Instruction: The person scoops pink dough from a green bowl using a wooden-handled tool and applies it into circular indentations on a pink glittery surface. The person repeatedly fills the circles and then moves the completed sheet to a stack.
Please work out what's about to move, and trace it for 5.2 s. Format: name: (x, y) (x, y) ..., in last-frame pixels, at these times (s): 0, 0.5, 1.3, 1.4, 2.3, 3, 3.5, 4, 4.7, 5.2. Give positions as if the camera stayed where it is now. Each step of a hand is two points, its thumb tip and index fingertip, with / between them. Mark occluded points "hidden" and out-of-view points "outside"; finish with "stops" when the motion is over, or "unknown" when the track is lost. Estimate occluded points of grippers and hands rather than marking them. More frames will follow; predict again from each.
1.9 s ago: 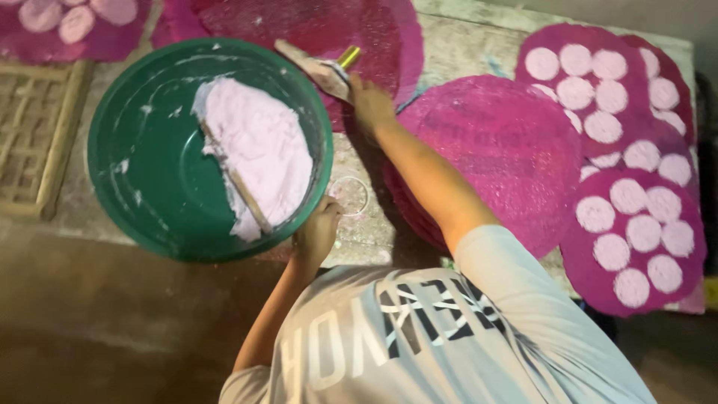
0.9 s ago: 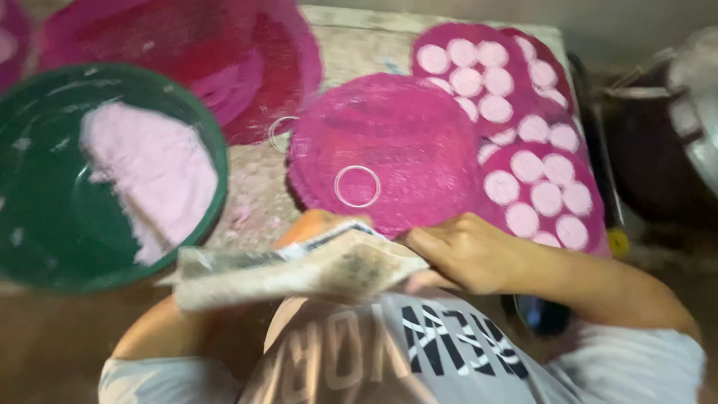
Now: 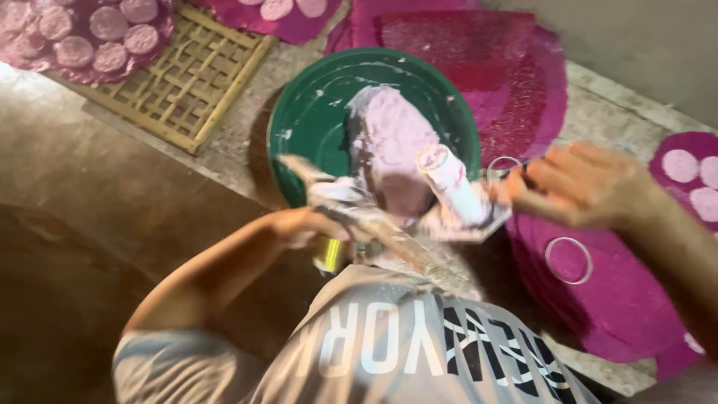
wooden-handled dough press with brass cylinder: (387, 224) (297, 105) (302, 111) (301, 111) (365, 150) (344, 126) (311, 97) (324, 85) (435, 134) (618, 279)
wooden dough scooping stick: (368, 180) (379, 164) (411, 142) (416, 161) (410, 181) (424, 148) (420, 143) (412, 133) (377, 161) (355, 178)
left hand: (342, 238)/(368, 229) (323, 130)/(313, 112) (324, 130)/(309, 105) (323, 130)/(307, 104) (380, 176)/(380, 138) (366, 154)/(348, 87) (337, 123)/(322, 81) (343, 113)/(333, 68) (398, 183)/(411, 178) (577, 286)/(601, 274)
right hand: (517, 175)/(506, 177) (374, 185)/(377, 179) (428, 155)/(402, 136) (427, 172)/(401, 156) (427, 188)/(422, 176) (483, 170)/(467, 155) (438, 159)/(434, 136) (410, 155)/(411, 135) (507, 124)/(520, 71) (686, 336)/outside

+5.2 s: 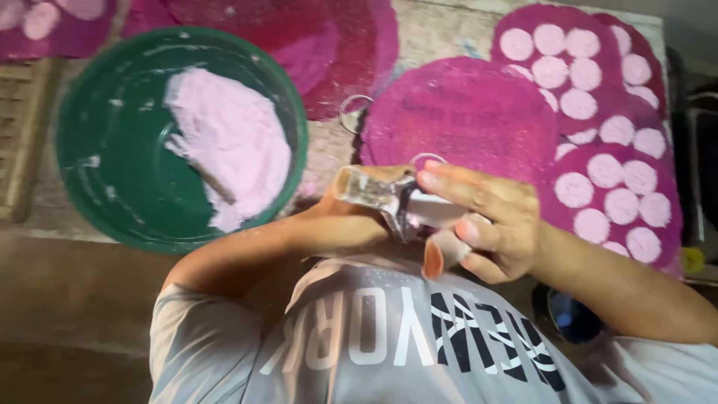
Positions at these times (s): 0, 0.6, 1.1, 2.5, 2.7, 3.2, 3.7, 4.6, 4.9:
wooden-handled dough press with brass cylinder: (413, 208) (538, 128) (492, 128) (479, 119) (483, 123) (548, 119) (635, 151) (629, 150) (617, 144)
white ring mold: (427, 162) (427, 162) (427, 162) (427, 162) (427, 162) (443, 163) (440, 169) (442, 149) (447, 124)
left hand: (402, 222)/(418, 202) (462, 93)/(513, 14) (402, 77)/(419, 70) (409, 60)/(425, 63) (411, 63)/(427, 62) (464, 140)/(459, 122) (464, 154)/(462, 154) (445, 174)/(437, 110) (454, 136)/(442, 81)
right hand: (464, 242)/(466, 215) (615, 155)/(544, 178) (542, 132)/(524, 176) (519, 129)/(515, 167) (518, 131)/(512, 167) (580, 164)/(531, 158) (642, 213)/(615, 171) (631, 212)/(595, 179) (621, 205)/(583, 171)

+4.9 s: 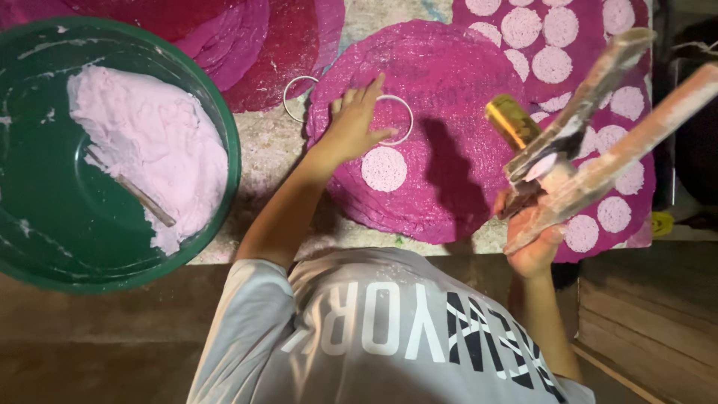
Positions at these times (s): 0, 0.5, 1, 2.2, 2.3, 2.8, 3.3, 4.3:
wooden-handled dough press with brass cylinder: (567, 157) (414, 119) (395, 116) (386, 95) (378, 94) (543, 118) (552, 180) (84, 345)
white ring mold: (389, 120) (378, 136) (378, 136) (378, 136) (378, 136) (379, 127) (376, 81) (376, 81)
left hand: (396, 136)/(379, 70) (309, 39)/(341, 57) (309, 57)/(328, 76) (307, 26)/(325, 44) (294, 22)/(320, 28) (393, 150)/(359, 90) (455, 191)/(485, 100) (44, 399)/(105, 339)
right hand: (566, 233)/(531, 183) (456, 132)/(459, 172) (430, 124)/(447, 154) (422, 107)/(432, 122) (417, 112)/(421, 127) (547, 187)/(503, 174) (544, 247)/(527, 236) (236, 231)/(229, 234)

